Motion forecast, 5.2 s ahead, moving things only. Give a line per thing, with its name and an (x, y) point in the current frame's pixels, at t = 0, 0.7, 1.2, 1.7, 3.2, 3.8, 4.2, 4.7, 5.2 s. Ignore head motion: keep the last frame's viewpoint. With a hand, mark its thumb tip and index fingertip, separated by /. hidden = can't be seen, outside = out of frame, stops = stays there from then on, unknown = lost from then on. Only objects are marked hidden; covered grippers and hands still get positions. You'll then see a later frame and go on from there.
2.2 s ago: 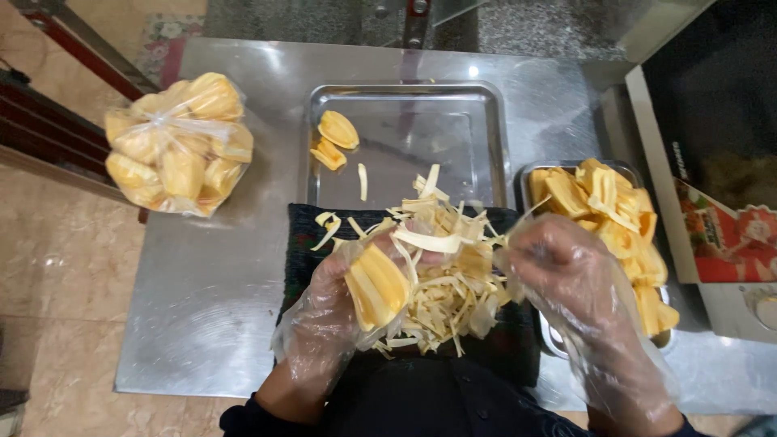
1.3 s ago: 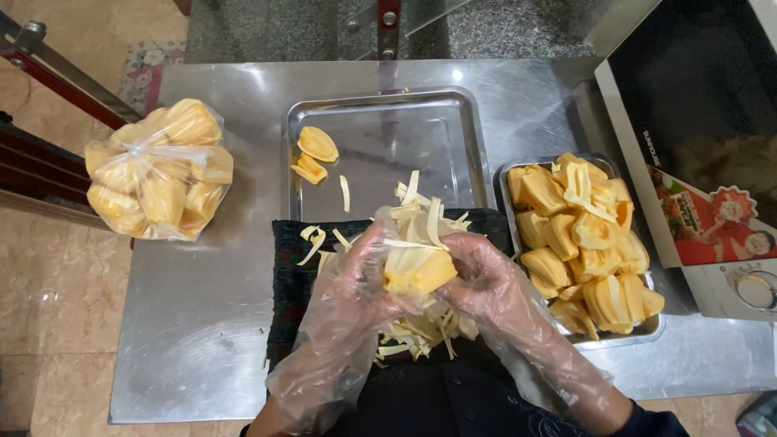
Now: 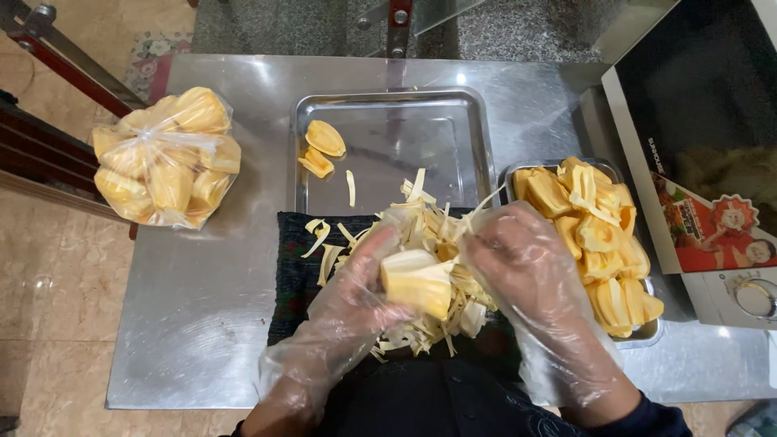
large yellow jackfruit pod: (416, 284) (400, 286) (409, 289) (412, 287) (406, 261) (412, 264) stops
left hand: (416, 316)/(393, 225) (380, 288)/(387, 241) (394, 294)/(397, 237) (401, 290)/(403, 232) (391, 248)/(399, 227) (395, 259)/(391, 227) (395, 256)/(395, 223) (394, 257)/(397, 223) (401, 260)/(395, 224)
right hand: (464, 241)/(474, 252) (443, 294)/(433, 273) (440, 302)/(437, 289) (451, 282)/(444, 284) (426, 285)/(432, 270) (435, 282)/(435, 249) (441, 283)/(439, 253) (448, 286)/(441, 255) (447, 283)/(444, 257)

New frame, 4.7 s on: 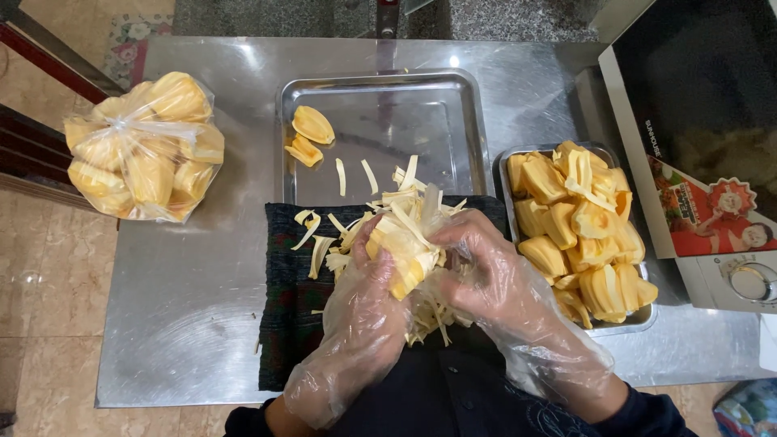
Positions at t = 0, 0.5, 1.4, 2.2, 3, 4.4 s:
left hand: (384, 250)/(387, 214) (390, 253)/(384, 215) (389, 251)/(388, 221) (393, 251)/(390, 220) (407, 258)/(396, 222) (385, 260)/(375, 204)
right hand: (440, 278)/(432, 246) (439, 276)/(435, 249) (449, 269)/(438, 250) (446, 271)/(436, 250) (451, 267)/(443, 258) (491, 245)/(462, 249)

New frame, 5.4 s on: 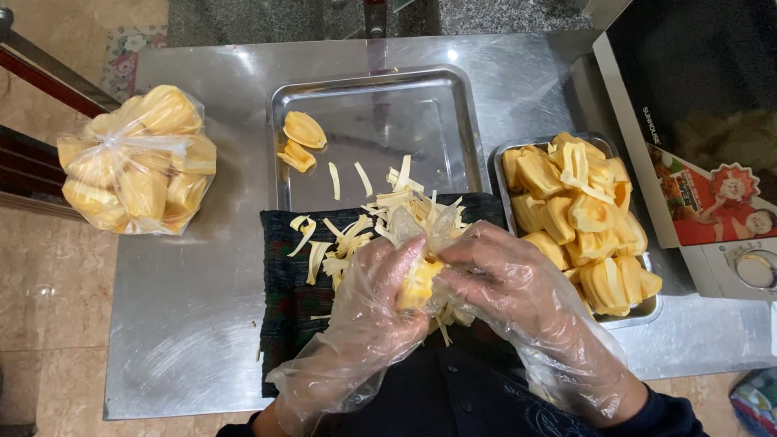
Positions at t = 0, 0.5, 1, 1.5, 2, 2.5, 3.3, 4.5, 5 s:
large yellow jackfruit pod: (416, 280) (420, 280) (423, 277) (417, 274) (411, 269) (376, 253) (390, 263) (371, 268) (339, 253)
left hand: (413, 314)/(419, 242) (421, 311)/(415, 243) (425, 305)/(416, 243) (419, 306)/(410, 239) (428, 298)/(398, 232) (395, 277)/(363, 211) (388, 284)/(378, 217) (339, 265)/(379, 227) (320, 237)/(364, 214)
right hand: (442, 284)/(442, 259) (442, 261)/(448, 266) (444, 263)/(443, 254) (445, 261)/(440, 251) (448, 259)/(446, 251) (494, 247)/(488, 239) (428, 256)/(426, 248) (481, 246)/(483, 246) (446, 277)/(434, 260)

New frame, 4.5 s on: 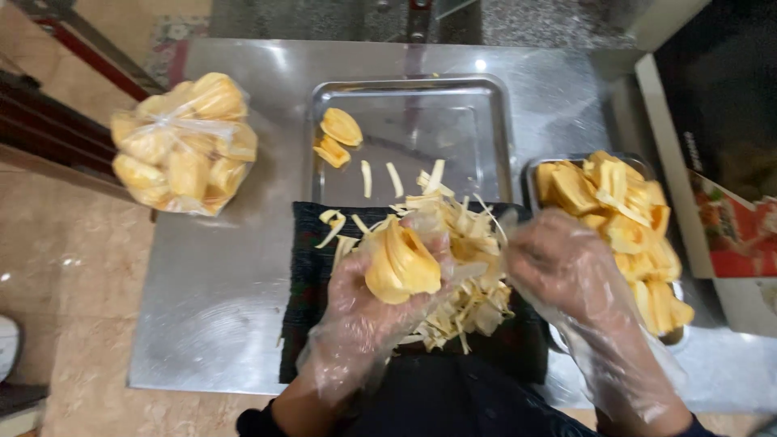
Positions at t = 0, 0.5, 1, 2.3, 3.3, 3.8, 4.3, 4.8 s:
large yellow jackfruit pod: (401, 263) (370, 245) (363, 227) (441, 247) (433, 261) (434, 268) (393, 240) (383, 228)
left hand: (371, 256)/(411, 224) (354, 228)/(397, 211) (347, 238)/(406, 206) (403, 217)/(403, 210) (405, 247)/(425, 230) (406, 258)/(422, 228) (373, 235)/(421, 228) (354, 228)/(404, 217)
right hand: (511, 253)/(513, 253) (473, 280)/(463, 262) (484, 278)/(475, 242) (454, 287)/(465, 282) (466, 265)/(473, 246) (466, 274)/(475, 250) (501, 264)/(485, 252) (467, 279)/(465, 216)

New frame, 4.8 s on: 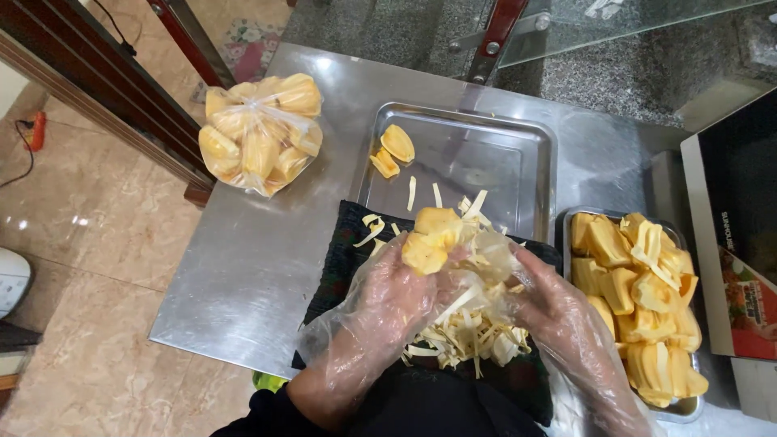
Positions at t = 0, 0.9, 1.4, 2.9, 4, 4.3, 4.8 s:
large yellow jackfruit pod: (431, 240) (419, 230) (386, 226) outside (605, 345) (605, 347) (605, 364)
left hand: (407, 235)/(451, 235) (400, 231)/(450, 230) (375, 227)/(406, 213) (400, 266)/(416, 233) (451, 258)/(416, 207) (464, 281)/(460, 231) (450, 271)/(424, 217)
right hand: (507, 302)/(512, 245) (497, 309)/(498, 258) (523, 329)/(517, 273) (726, 331)/outside (585, 356)/(607, 338) (565, 368)/(598, 344) (647, 379)/(682, 341)

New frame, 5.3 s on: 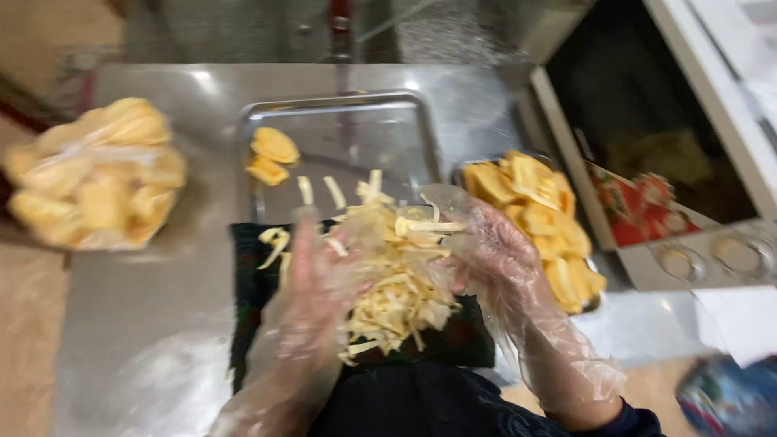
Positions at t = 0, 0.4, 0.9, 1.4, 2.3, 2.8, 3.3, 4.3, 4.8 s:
yellow jackfruit pod with white fibers: (415, 226) hidden hidden hidden (417, 248) (447, 236) (363, 277) (353, 282) (338, 286)
left hand: (358, 301)/(318, 214) (362, 288)/(359, 245) (304, 269)/(303, 256) (313, 281)/(297, 312) (233, 292)/(243, 232) (306, 283)/(328, 258) (348, 262)/(388, 239) (343, 315)/(344, 252) (297, 283)/(341, 252)
right hand: (476, 251)/(471, 205) (391, 278)/(380, 230) (430, 260)/(420, 211) (373, 320)/(362, 279) (431, 266)/(423, 253) (455, 251)/(449, 224) (419, 318)/(408, 228) (436, 247)/(441, 234) (441, 245)/(444, 231)

